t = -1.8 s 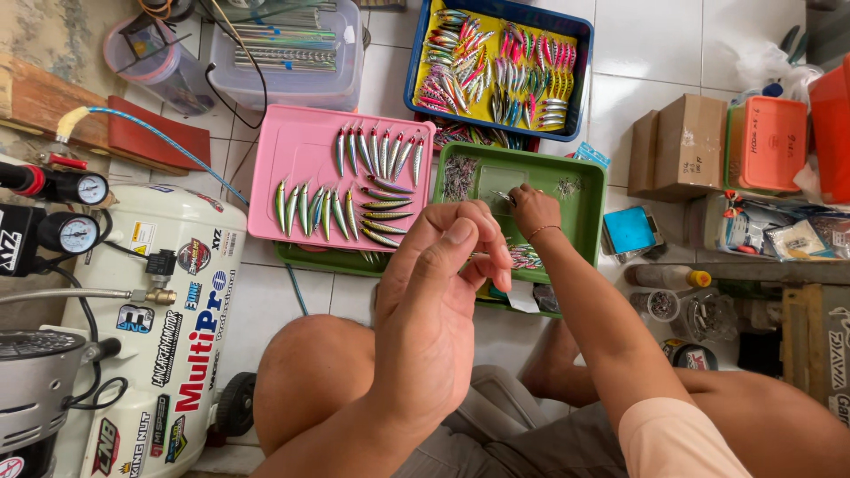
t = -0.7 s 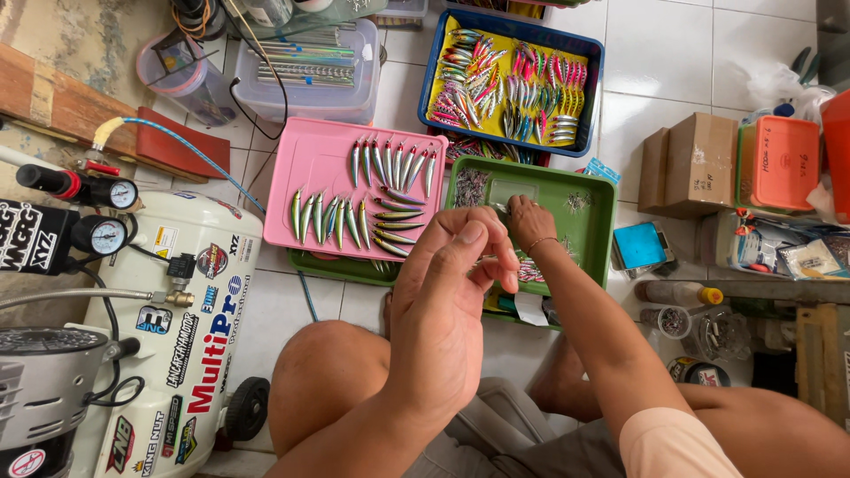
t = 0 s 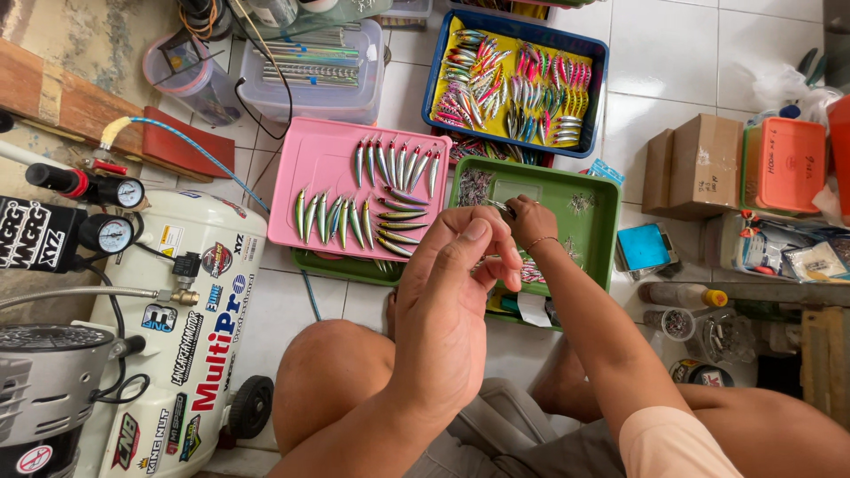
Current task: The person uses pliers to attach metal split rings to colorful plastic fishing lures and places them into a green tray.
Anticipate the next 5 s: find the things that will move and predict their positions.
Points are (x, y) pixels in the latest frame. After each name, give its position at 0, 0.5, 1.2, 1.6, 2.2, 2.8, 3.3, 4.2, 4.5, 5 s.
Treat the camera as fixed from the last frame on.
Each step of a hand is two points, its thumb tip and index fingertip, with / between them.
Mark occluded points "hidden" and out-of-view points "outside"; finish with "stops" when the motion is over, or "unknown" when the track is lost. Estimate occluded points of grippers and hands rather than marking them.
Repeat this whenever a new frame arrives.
black-handled metal pliers: (506, 210) (501, 210) (563, 148) (631, 290) (676, 418) (661, 412) (676, 328) (497, 299) (496, 310) (704, 292)
small colorful fishing lure: (487, 260) hidden hidden hidden (587, 362) hidden hidden (458, 278) (465, 275) (546, 308)
left hand: (478, 230)/(497, 244) (496, 235)/(514, 250) (531, 227)/(528, 205) (596, 295)/(592, 277) (618, 307)/(614, 296) (653, 342)/(647, 332) (573, 270)/(568, 274) (444, 228)/(458, 236) (454, 227)/(467, 229) (610, 304)/(610, 278)
right hand: (503, 209)/(507, 214) (511, 214)/(509, 212) (547, 148)/(538, 157) (598, 290)/(608, 261) (691, 392)/(613, 408) (683, 382)/(604, 405) (633, 321)/(634, 354) (496, 318)/(495, 307) (501, 316)/(500, 307) (635, 305)/(640, 287)

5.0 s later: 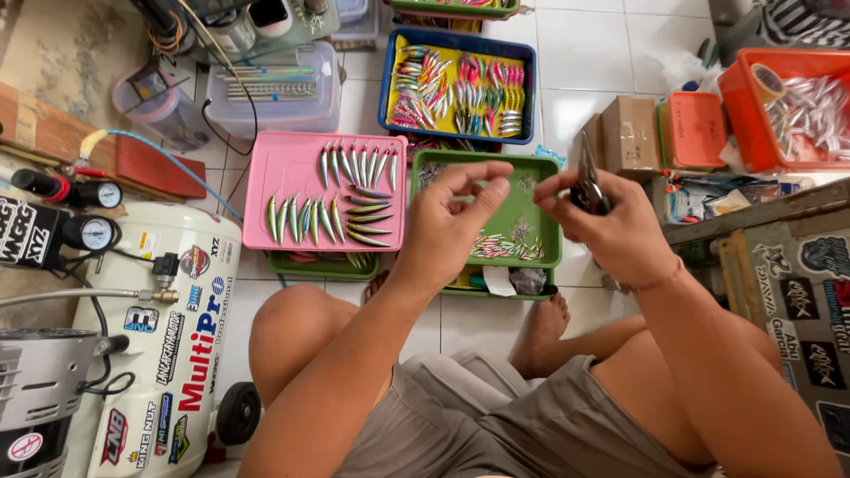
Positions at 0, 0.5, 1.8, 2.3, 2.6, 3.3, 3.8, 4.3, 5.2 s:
black-handled metal pliers: (587, 183) (616, 219) (600, 217) (582, 221) (570, 210) (540, 230) (540, 235) (541, 237) (534, 214)
small colorful fishing lure: (464, 199) (518, 230) hidden hidden hidden hidden hidden hidden hidden
left hand: (506, 183)/(507, 170) (567, 224)/(563, 209) (556, 215)/(552, 206) (544, 211)/(546, 209) (522, 194)/(524, 193) (523, 197)/(521, 195) (523, 199)/(523, 195) (520, 197)/(522, 194) (518, 194)/(520, 198)
right hand: (541, 204)/(543, 190) (573, 234)/(598, 227) (555, 219)/(559, 217) (544, 223)/(547, 219) (569, 213)/(550, 194) (554, 231)/(531, 195) (553, 231)/(529, 196) (553, 231)/(529, 194) (545, 221)/(528, 229)

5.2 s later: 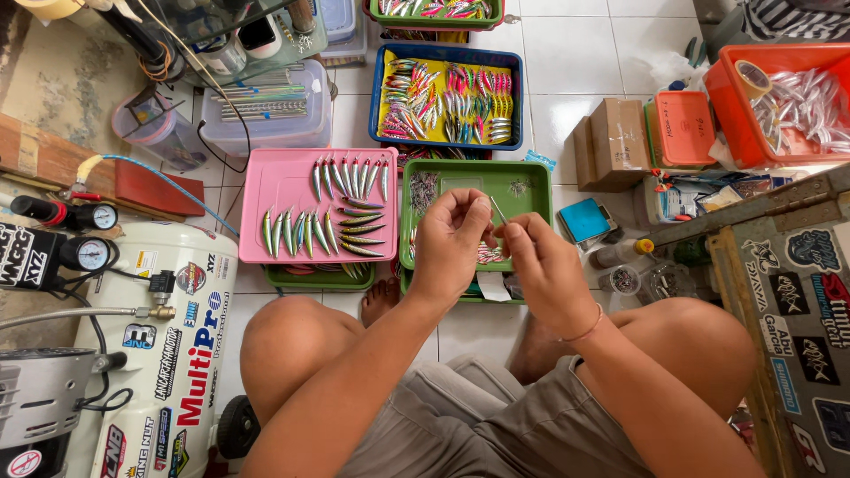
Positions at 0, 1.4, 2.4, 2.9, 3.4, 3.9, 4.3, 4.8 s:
black-handled metal pliers: (503, 220) (500, 225) (501, 227) (515, 251) (522, 253) (526, 232) (534, 220) (545, 165)
left hand: (485, 202)/(488, 206) (483, 208)/(487, 213) (485, 212)/(488, 215) (482, 207)/(485, 209) (499, 209)/(502, 210) (489, 204)/(492, 202) (498, 206)/(501, 204) (399, 161)/(400, 172)
right hand: (514, 228)/(499, 235) (509, 229)/(495, 260) (510, 232)/(499, 239) (518, 229)/(490, 254) (522, 225)/(502, 259) (497, 234)/(498, 228) (502, 219)/(502, 219) (525, 173)/(527, 173)

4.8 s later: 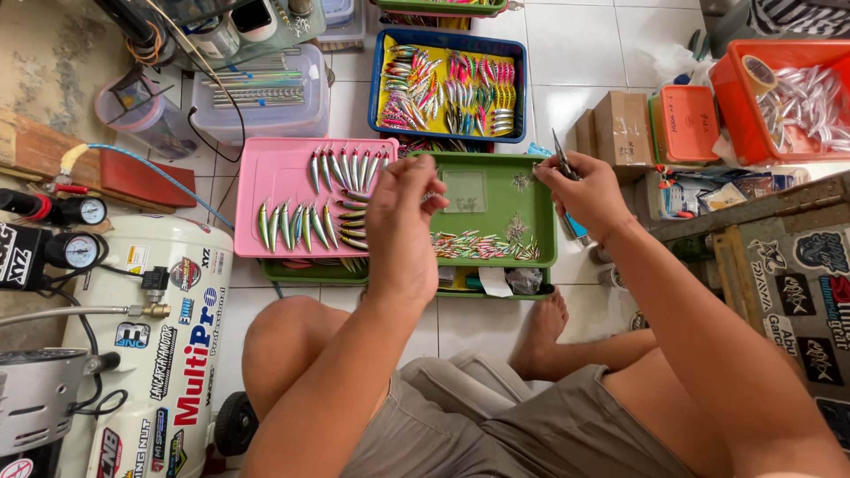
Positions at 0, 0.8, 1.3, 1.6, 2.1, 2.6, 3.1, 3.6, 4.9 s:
black-handled metal pliers: (564, 163) (511, 204) (478, 196) (472, 197) (468, 196) (469, 192) (468, 194) (461, 198) hidden
left hand: (426, 161)/(426, 172) (348, 153)/(359, 172) (347, 145)/(363, 157) (352, 144)/(368, 158) (361, 145)/(373, 159) stops
right hand: (544, 171)/(545, 171) (501, 204)/(502, 205) (478, 198)/(476, 194) (475, 196)/(474, 194) (474, 199)/(476, 193) (467, 193)/(473, 192) (465, 196)/(469, 194) (457, 197)/(458, 195) (464, 194)/(462, 191)

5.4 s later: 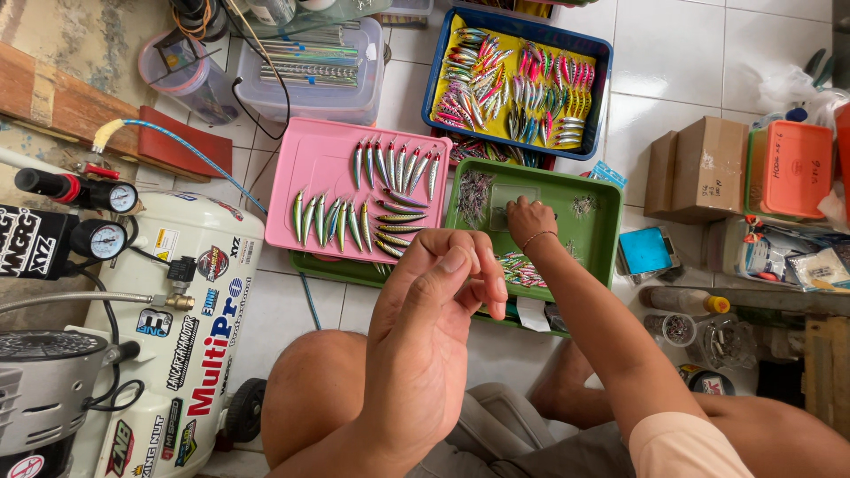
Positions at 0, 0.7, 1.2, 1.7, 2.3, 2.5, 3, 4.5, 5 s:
black-handled metal pliers: hidden (546, 217) (639, 377) (617, 420) (620, 428) (620, 427) (619, 430) (610, 415) (659, 416)
left hand: (458, 256)/(473, 281) (449, 207)/(485, 182) (556, 269)/(651, 279) (574, 271)/(674, 300) (587, 280)/(697, 326) (588, 281)/(700, 327) (578, 277)/(688, 321) (591, 287)/(706, 339) (634, 318)/(649, 301)
right hand: (516, 214)/(516, 211) (530, 228)/(540, 217) (645, 385)/(661, 373) (614, 388)/(597, 448) (609, 392)/(594, 467) (611, 391)/(596, 466) (607, 394)/(590, 468) (602, 373)/(591, 438) (665, 371)/(631, 433)

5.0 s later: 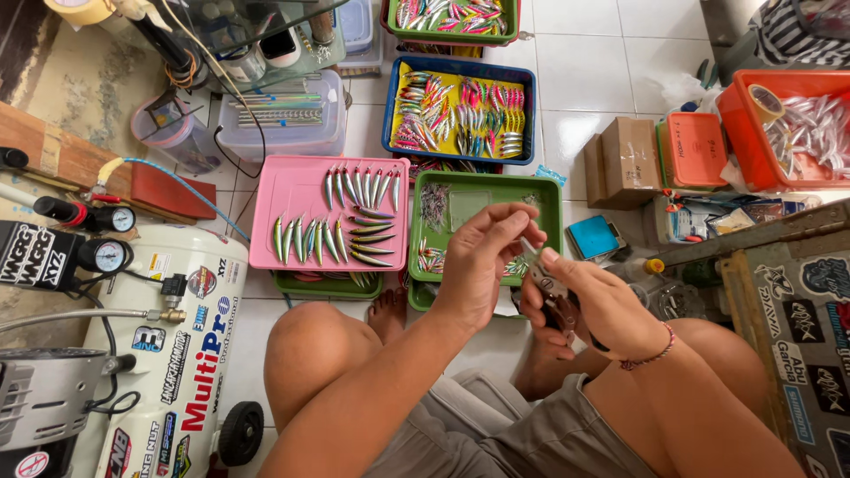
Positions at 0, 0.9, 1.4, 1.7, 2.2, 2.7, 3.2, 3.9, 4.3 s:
black-handled metal pliers: (547, 285) (556, 270) (559, 272) (583, 243) (504, 253) (530, 233) (532, 215) (536, 219) (506, 219)
small colorful fishing lure: hidden hidden hidden hidden (357, 205) (357, 193) (376, 189) (389, 207) (388, 189)
left hand: (519, 218)/(530, 208) (544, 222)/(543, 212) (544, 225)/(540, 213) (466, 180)/(463, 181) (326, 166)/(332, 180) (308, 176)/(338, 184) (331, 172)/(362, 180) (362, 181)/(382, 193) (361, 169)/(383, 182)
right hand: (543, 249)/(533, 306) (564, 236)/(530, 283) (565, 234)/(535, 290) (550, 245)/(561, 272) (493, 255)/(494, 255) (526, 238)/(531, 244) (524, 220)/(523, 225) (527, 223)/(528, 231) (505, 222)/(511, 227)

